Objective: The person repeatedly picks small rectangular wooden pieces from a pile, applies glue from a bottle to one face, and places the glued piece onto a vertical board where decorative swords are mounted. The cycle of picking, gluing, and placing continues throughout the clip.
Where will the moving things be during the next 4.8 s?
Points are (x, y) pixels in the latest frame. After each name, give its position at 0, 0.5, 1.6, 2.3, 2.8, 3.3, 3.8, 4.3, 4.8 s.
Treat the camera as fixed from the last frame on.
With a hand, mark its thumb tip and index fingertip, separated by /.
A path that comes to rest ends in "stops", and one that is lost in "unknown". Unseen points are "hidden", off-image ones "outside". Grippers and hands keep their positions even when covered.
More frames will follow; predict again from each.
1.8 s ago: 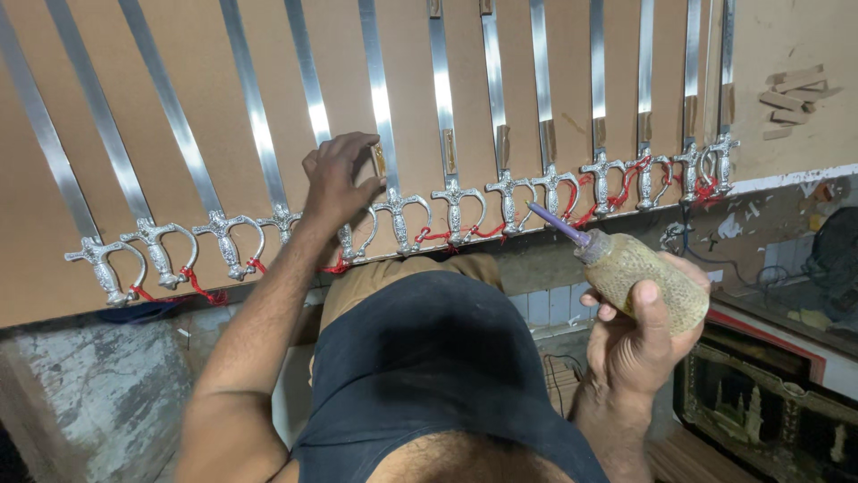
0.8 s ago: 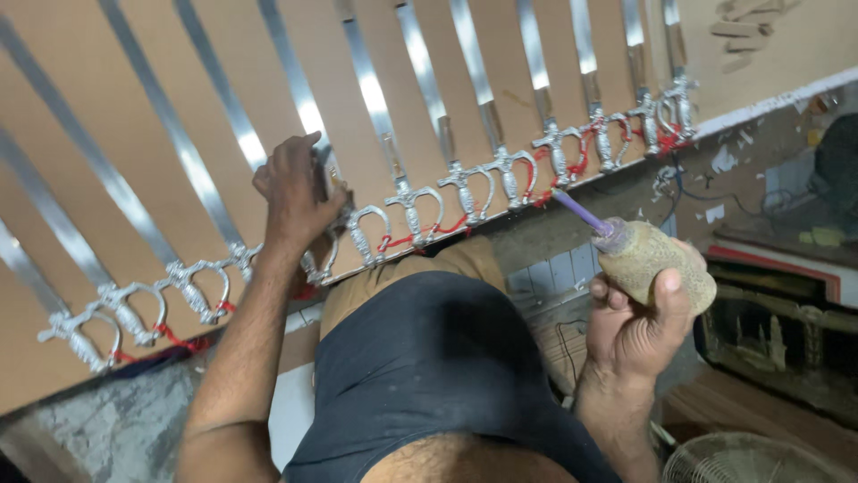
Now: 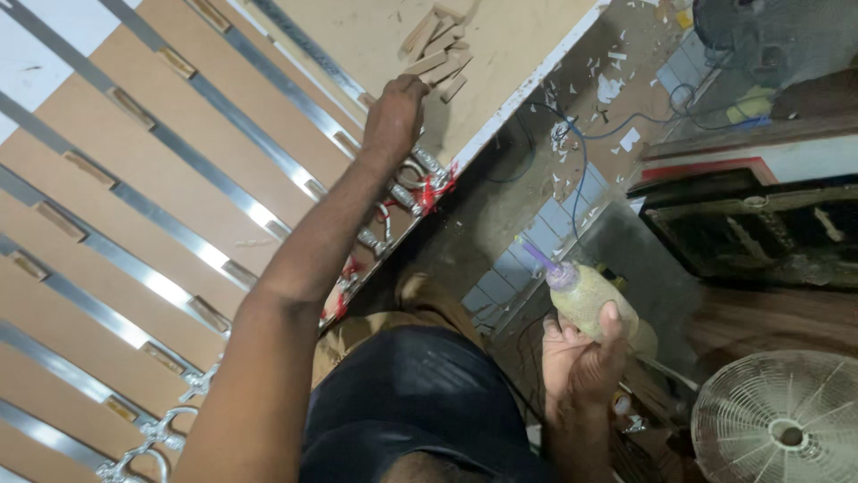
glue bottle with purple nozzle: (590, 301) (634, 261) outside outside outside outside outside outside (235, 399)
small rectangular wooden piece: hidden (416, 85) outside outside outside outside outside outside outside
left hand: (417, 104)/(426, 89) (415, 107)/(416, 78) outside/(127, 434) outside outside outside outside outside (20, 402)/outside
right hand: (616, 309)/(600, 288) (658, 266)/(636, 249) outside/(259, 439) outside outside outside outside outside (230, 414)/(242, 382)

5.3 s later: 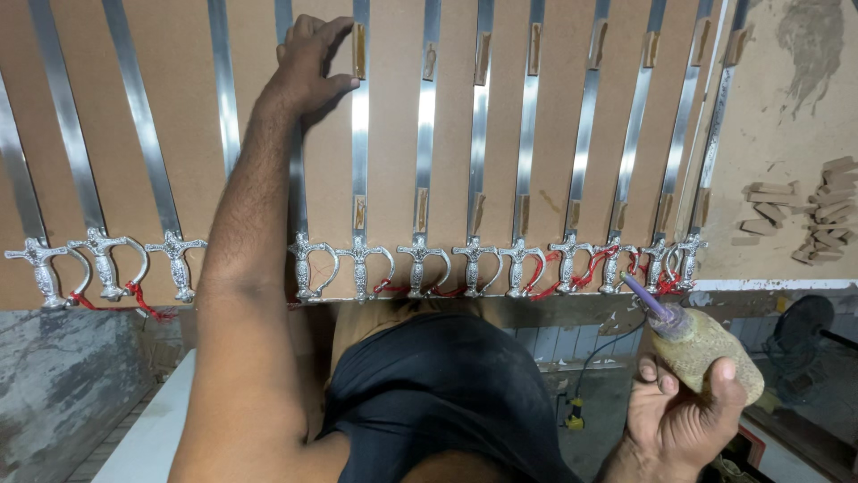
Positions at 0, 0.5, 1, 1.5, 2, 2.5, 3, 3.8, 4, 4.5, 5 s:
glue bottle with purple nozzle: (704, 352) (716, 381) (827, 444) outside outside outside (692, 421) (719, 477) outside outside outside
small rectangular wooden piece: (359, 51) (355, 70) stops
small rectangular wooden piece: hidden hidden hidden hidden (853, 233) (783, 362) (533, 337) (553, 420) (567, 455) outside outside
left hand: (359, 90)/(347, 24) (338, 93)/outside (646, 211)/(683, 176) (750, 186)/(776, 180) (769, 229)/(810, 201) (696, 337)/(703, 280) (495, 326)/(530, 259) (509, 386)/(539, 316) (519, 406)/(547, 339) (545, 432)/(568, 353) (534, 439)/(555, 364)
right hand: (727, 371)/(702, 349) (740, 399)/(718, 377) (856, 472)/(837, 442) outside outside outside (662, 428)/(722, 394) outside/(758, 457) outside/(759, 475) outside outside/(757, 471)

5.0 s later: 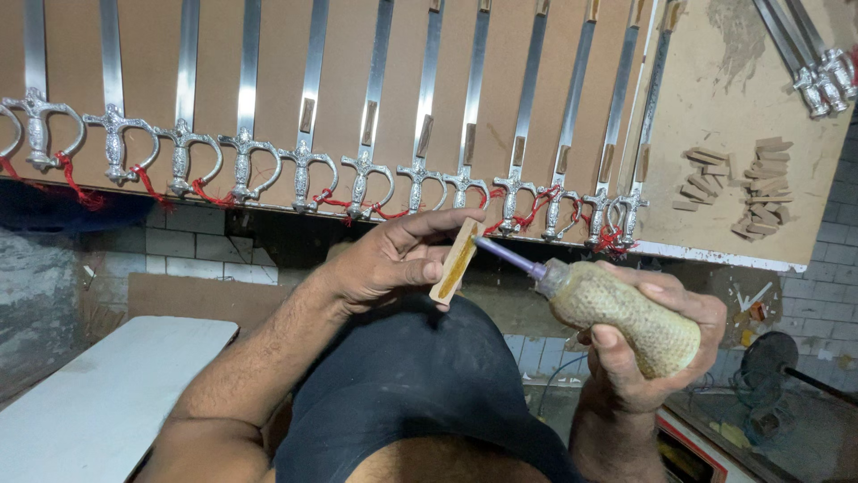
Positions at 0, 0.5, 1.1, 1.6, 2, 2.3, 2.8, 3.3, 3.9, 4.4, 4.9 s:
glue bottle with purple nozzle: (622, 315) (531, 302) (443, 265) (452, 268) (548, 328) (628, 380) (659, 429) (713, 455) (764, 465) (825, 482) (727, 438)
small rectangular wooden piece: (456, 260) (344, 210) (252, 116) (274, 111) (256, 86) (241, 66) stops
small rectangular wooden piece: hidden hidden hidden hidden hidden hidden hidden (717, 81) (769, 105) (804, 256) (542, 323)
left hand: (436, 268)/(472, 211) (332, 223)/(370, 166) (246, 123)/(249, 108) (268, 120)/(265, 104) (286, 108)/(276, 64) (442, 135)/(445, 88) (660, 144)/(672, 130) (702, 81)/(706, 76) (751, 124)/(791, 70) (747, 286)/outside (502, 352)/(529, 197)
right hand: (604, 325)/(656, 294) (522, 306)/(562, 278) (441, 268)/(463, 254) (451, 270)/(475, 257) (557, 343)/(566, 314) (646, 394)/(638, 369) (672, 449)/(667, 430) (734, 462)/(720, 437) (795, 475)/(772, 443) outside/(848, 473) (704, 432)/(789, 411)

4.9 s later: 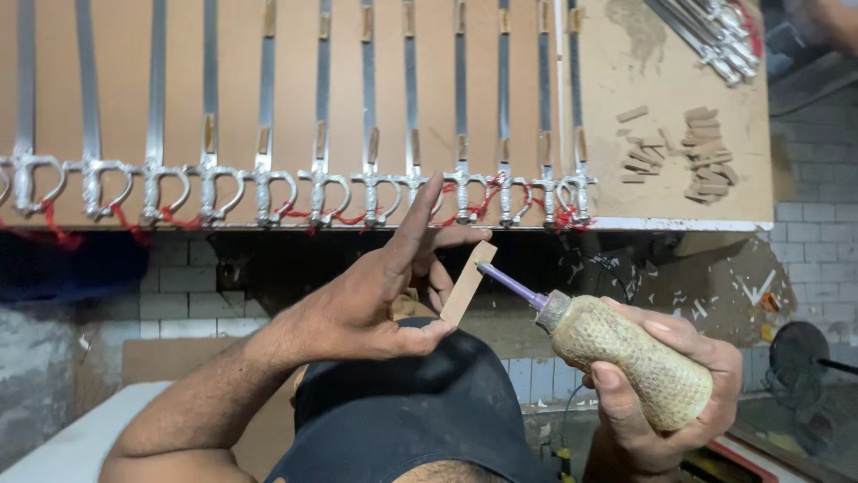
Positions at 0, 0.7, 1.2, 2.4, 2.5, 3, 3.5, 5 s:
glue bottle with purple nozzle: (627, 358) (337, 236) (277, 179) (368, 165) (394, 185) (460, 300) (476, 324) (670, 438)
small rectangular wooden piece: (466, 284) (211, 192) (166, 149) (162, 100) (154, 62) (240, 71) (247, 69) hidden
left hand: (445, 327)/(435, 180) (207, 240)/(130, 86) (150, 198)/(99, 47) (143, 133)/(123, 24) (160, 100)/(114, 6) (243, 101)/(219, 26) (249, 99)/(228, 29) (579, 221)/(591, 214)
right hand: (607, 354)/(665, 326) (319, 241)/(367, 193) (263, 184)/(310, 138) (350, 159)/(400, 156) (380, 181)/(418, 186) (461, 299)/(464, 300) (478, 321)/(476, 321) (691, 452)/(679, 445)

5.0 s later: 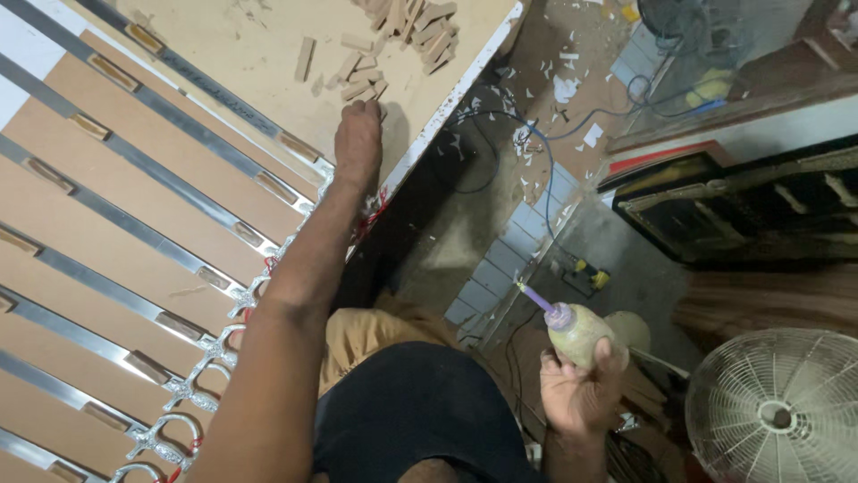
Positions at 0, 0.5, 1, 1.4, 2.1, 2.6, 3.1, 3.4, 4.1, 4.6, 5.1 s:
glue bottle with purple nozzle: (586, 339) (568, 362) outside outside outside outside outside outside outside (487, 385) (589, 321)
small rectangular wooden piece: (378, 113) (364, 312) outside outside outside outside outside outside hidden hidden hidden
left hand: (378, 123)/(380, 103) (357, 354)/(363, 270) outside outside outside outside outside outside outside (320, 240)/(317, 211) (316, 70)/(307, 42)
right hand: (611, 342)/(599, 338) (571, 381)/(576, 325) outside outside outside outside outside outside outside (509, 396)/(498, 375) (612, 331)/(589, 312)

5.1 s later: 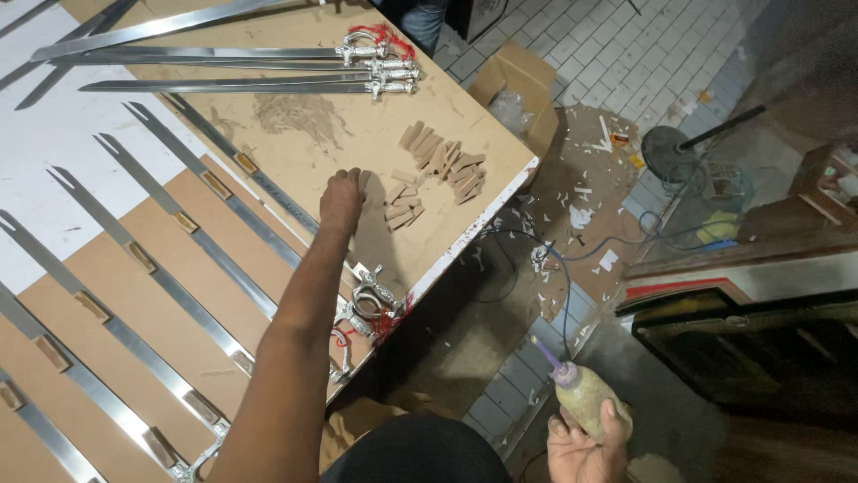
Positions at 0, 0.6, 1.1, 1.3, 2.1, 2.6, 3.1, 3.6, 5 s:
glue bottle with purple nozzle: (590, 400) (607, 440) outside outside outside outside outside outside outside
small rectangular wooden piece: (362, 181) (385, 344) outside outside outside outside outside outside outside
left hand: (359, 197)/(356, 179) (379, 396)/(376, 314) outside outside outside outside outside outside outside
right hand: (612, 408)/(589, 391) (618, 455)/(614, 409) outside outside outside outside outside outside outside

